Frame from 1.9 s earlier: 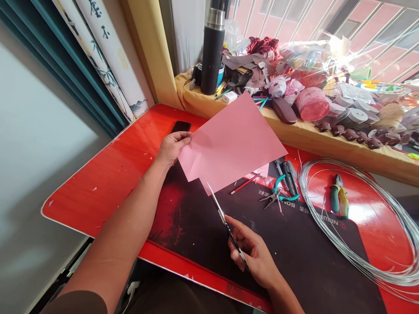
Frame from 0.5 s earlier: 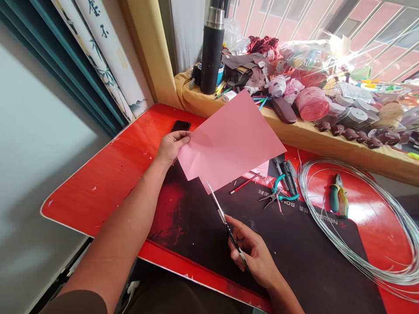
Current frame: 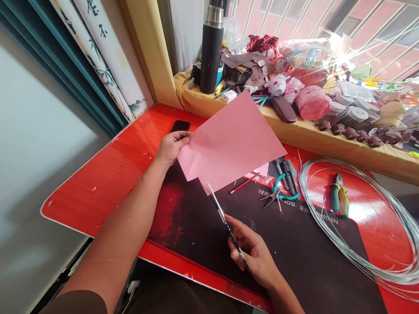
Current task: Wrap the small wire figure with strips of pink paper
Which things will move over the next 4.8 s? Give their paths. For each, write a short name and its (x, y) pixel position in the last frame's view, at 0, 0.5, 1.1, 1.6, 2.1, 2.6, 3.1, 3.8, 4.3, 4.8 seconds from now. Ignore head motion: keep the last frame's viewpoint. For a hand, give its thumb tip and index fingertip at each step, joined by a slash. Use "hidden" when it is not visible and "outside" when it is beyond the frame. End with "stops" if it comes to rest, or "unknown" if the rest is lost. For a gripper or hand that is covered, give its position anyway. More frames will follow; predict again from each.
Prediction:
large pink paper sheet: (231, 142) (232, 143) (234, 143) (234, 144) (236, 145) (237, 146) (239, 147) (241, 149) (233, 136) (210, 93)
left hand: (192, 138)/(190, 134) (192, 138)/(190, 134) (193, 138)/(190, 134) (194, 139)/(191, 135) (196, 140)/(193, 136) (197, 141)/(194, 138) (199, 142)/(196, 138) (200, 143)/(197, 139) (193, 138)/(189, 134) (189, 132)/(186, 128)

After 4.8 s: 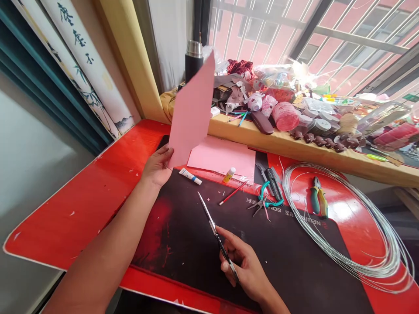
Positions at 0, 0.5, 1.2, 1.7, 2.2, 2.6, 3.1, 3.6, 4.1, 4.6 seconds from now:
large pink paper sheet: (193, 112) (177, 113) (198, 135) (201, 137) (203, 138) (203, 138) (203, 137) (204, 138) stops
metal scissors: (216, 234) (221, 232) (229, 210) stops
left hand: (175, 148)/(172, 144) (181, 159)/(177, 152) (183, 162)/(182, 159) (186, 164)/(184, 160) (187, 165)/(185, 161) stops
right hand: (220, 262)/(213, 229) (225, 257)/(218, 224) (232, 231)/(229, 203) (231, 229)/(229, 202) stops

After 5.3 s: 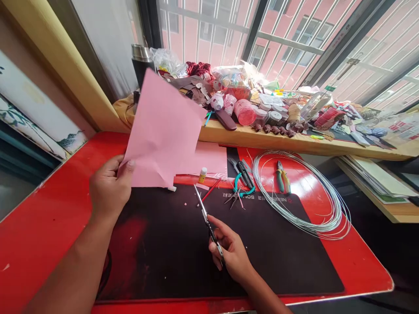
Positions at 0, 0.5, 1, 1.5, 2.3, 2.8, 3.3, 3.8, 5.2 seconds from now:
large pink paper sheet: (162, 133) (202, 148) (203, 155) stops
metal scissors: (208, 222) (205, 224) (205, 225) (201, 226) (200, 231) (198, 211) (192, 204) stops
small pink paper strip: (202, 187) (202, 187) (202, 187) (202, 187) (202, 186) (188, 199) (190, 206) (192, 204) (188, 202)
left hand: (135, 161)/(134, 156) (177, 130)/(182, 131) (190, 144)/(193, 139) (190, 186)/(192, 186) (197, 183)/(195, 184) (185, 201)/(185, 203) (190, 209)/(192, 210) (190, 209)/(190, 210) (188, 206)/(190, 205)
right hand: (208, 244)/(205, 217) (203, 250)/(202, 220) (203, 248)/(202, 219) (198, 254)/(199, 221) (198, 260)/(197, 225) (195, 231)/(196, 207) (192, 222)/(191, 205) (192, 229)/(189, 209) (193, 212)/(192, 206)

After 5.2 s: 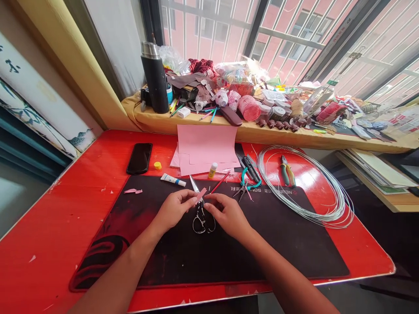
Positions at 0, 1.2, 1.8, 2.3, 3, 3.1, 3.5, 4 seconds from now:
small pink paper strip: (200, 194) (207, 198) (247, 225) (250, 225) (256, 208) (251, 206) (237, 203) (226, 198)
small wire figure: (248, 192) (248, 192) (248, 192) (251, 188) (242, 199) (240, 206) (234, 220) (230, 215)
left hand: (200, 198)/(201, 198) (202, 194)/(200, 196) (242, 187)/(246, 187) (247, 187)/(248, 189) (229, 202)/(242, 202) (227, 211)/(240, 210) (221, 228)/(236, 228) (222, 220)/(231, 222)
right hand: (206, 204)/(203, 199) (213, 196)/(214, 202) (256, 222)/(252, 231) (260, 222)/(252, 231) (261, 208)/(255, 215) (255, 206)/(248, 211) (243, 202)/(240, 208) (232, 197)/(229, 203)

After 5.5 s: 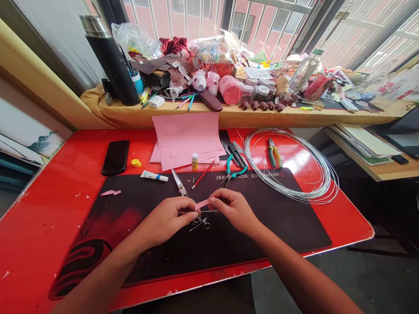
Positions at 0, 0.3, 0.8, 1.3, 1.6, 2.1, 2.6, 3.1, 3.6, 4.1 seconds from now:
left hand: (198, 212)/(198, 218) (196, 214)/(203, 201) (196, 212)/(200, 213) (195, 212)/(201, 211) (195, 212)/(199, 212) (194, 211)/(196, 210) (195, 211)/(198, 209) (194, 216)/(199, 210) (194, 213)/(194, 212) (194, 211)/(194, 209)

